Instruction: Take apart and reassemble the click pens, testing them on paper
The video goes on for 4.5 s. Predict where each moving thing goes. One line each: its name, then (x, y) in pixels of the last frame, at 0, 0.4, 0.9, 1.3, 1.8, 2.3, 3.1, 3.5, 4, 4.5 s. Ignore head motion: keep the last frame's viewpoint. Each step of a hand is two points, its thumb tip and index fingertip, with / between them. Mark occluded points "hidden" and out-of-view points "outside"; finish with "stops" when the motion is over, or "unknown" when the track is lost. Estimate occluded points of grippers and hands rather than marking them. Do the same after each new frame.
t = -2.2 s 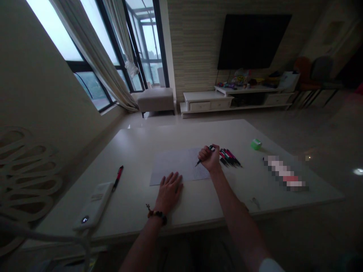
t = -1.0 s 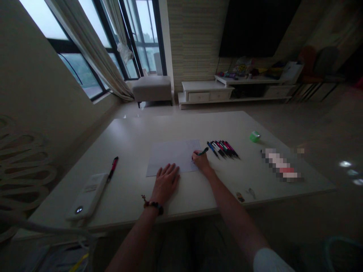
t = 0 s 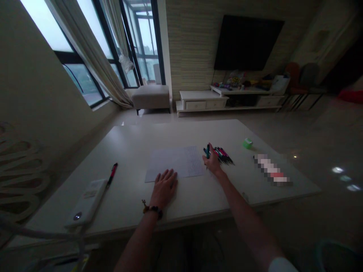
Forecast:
red click pen (barrel): (112, 174) (112, 174) (112, 174) (114, 172) (167, 173) (176, 176) (179, 178) stops
black pen grip and tip section: (108, 184) (108, 184) (133, 182) (153, 180) (180, 177) (183, 176) stops
left hand: (176, 182)/(178, 174) (175, 182)/(177, 174) (131, 173)/(129, 170) (116, 176)/(116, 177) (175, 178)/(174, 177) (178, 180)/(180, 177) (180, 181)/(181, 181) stops
right hand: (203, 156)/(206, 147) (217, 155)/(220, 145) (238, 174)/(239, 170) (238, 172)/(237, 171) (185, 177)/(184, 192) (188, 173)/(188, 182) (187, 171)/(189, 179) (186, 173)/(187, 178) stops

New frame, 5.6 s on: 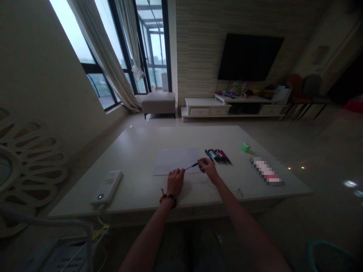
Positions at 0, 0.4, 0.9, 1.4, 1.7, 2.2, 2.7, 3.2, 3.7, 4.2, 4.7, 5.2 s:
thin pen ink refill: (188, 168) (189, 167) (191, 171) (191, 170) (192, 171) (197, 171) (194, 174) (194, 174) (193, 174) (194, 174) (193, 173) (189, 174)
left hand: (183, 175)/(185, 173) (183, 174)/(184, 173) (184, 176)/(187, 174) (181, 175)/(184, 173) (181, 175)/(184, 173) (184, 175)/(186, 171) (188, 177)/(189, 174) (147, 179)/(146, 176) (184, 176)/(185, 174) (177, 173)/(181, 170) (180, 174)/(183, 173) (186, 177)/(188, 175)
right hand: (199, 161)/(199, 162) (203, 165)/(203, 164) (196, 171)/(195, 167) (200, 169)/(201, 169) (199, 173)/(200, 167) (201, 172)/(201, 173) (211, 168)/(210, 168) (239, 171)/(238, 172) (196, 175)/(197, 173) (197, 175)/(198, 175) (197, 173)/(197, 174) (189, 174)/(189, 174)

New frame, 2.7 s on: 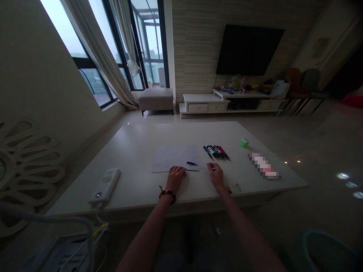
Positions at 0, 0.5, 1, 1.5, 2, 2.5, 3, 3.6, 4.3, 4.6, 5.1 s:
thin pen ink refill: (192, 170) (192, 170) (191, 170) (192, 170) (191, 169) (188, 170) (183, 165) stops
left hand: (186, 174)/(187, 170) (145, 177)/(144, 174) (182, 172)/(183, 170) (175, 170)/(179, 167) (178, 171)/(182, 169) (184, 174)/(186, 172) (179, 170)/(180, 171) stops
right hand: (209, 164)/(208, 164) (237, 166)/(236, 167) (194, 171)/(195, 170) (195, 171)/(196, 171) (195, 169)/(196, 170) (187, 170)/(187, 171) (191, 166)/(190, 165) (191, 162)/(190, 163) (188, 164)/(186, 164) (186, 167)/(184, 163) (192, 163)/(193, 162)

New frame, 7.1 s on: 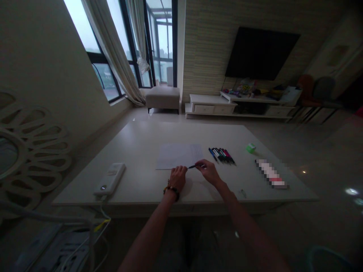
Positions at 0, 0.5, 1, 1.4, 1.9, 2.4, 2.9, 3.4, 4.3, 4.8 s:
red click pen (barrel): (185, 169) (185, 170) (188, 170) (187, 170) (187, 170) (187, 171) (189, 177) (196, 194) (206, 149) (207, 149)
black pen grip and tip section: (193, 166) (192, 170) (193, 170) (192, 168) (192, 169) (192, 171) (195, 178) (191, 177) (199, 156) (201, 153)
left hand: (185, 172)/(187, 171) (189, 173)/(189, 171) (189, 172)/(190, 171) (189, 173)/(190, 171) (189, 173)/(190, 171) (189, 174)/(190, 172) (189, 179)/(193, 177) (195, 182)/(200, 185) (178, 176)/(178, 167) (179, 175)/(179, 167)
right hand: (196, 167)/(195, 165) (193, 169)/(193, 170) (194, 166)/(195, 173) (196, 165)/(197, 175) (196, 167)/(199, 176) (196, 168)/(197, 178) (198, 178)/(200, 186) (204, 204)/(196, 192) (212, 141)/(210, 149) (209, 139)/(205, 145)

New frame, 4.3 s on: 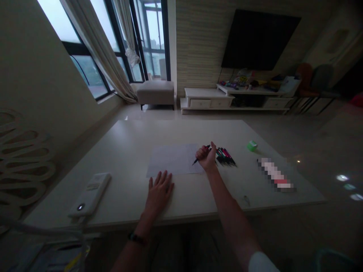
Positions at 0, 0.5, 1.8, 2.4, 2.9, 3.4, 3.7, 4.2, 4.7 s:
red click pen (barrel): (204, 153) (204, 152) (199, 156) (202, 152) (212, 155) (209, 168) (209, 159) (211, 157) (212, 157)
black pen grip and tip section: (195, 162) (197, 158) (192, 161) (199, 163) (208, 166) (218, 168) (216, 165) stops
left hand: (172, 186)/(172, 175) (173, 185)/(173, 174) (173, 185)/(173, 175) (172, 185)/(172, 175) (172, 185)/(172, 175) (173, 186)/(172, 175) (172, 186)/(171, 176) (172, 186)/(172, 174) (145, 184)/(140, 174)
right hand: (210, 143)/(207, 153) (207, 141)/(202, 147) (192, 158)/(191, 161) (196, 154)/(204, 145) (213, 156)/(215, 149) (220, 173)/(222, 168) (217, 165)/(218, 164) (220, 165)/(222, 167) (245, 178)/(249, 172)

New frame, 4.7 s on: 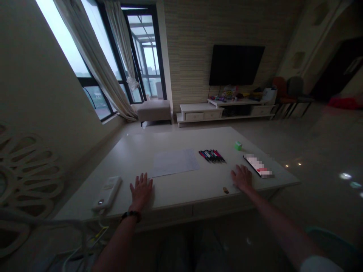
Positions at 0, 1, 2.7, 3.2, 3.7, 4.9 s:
right hand: (233, 171)/(237, 166) (231, 172)/(238, 166) (229, 179)/(238, 166) unknown

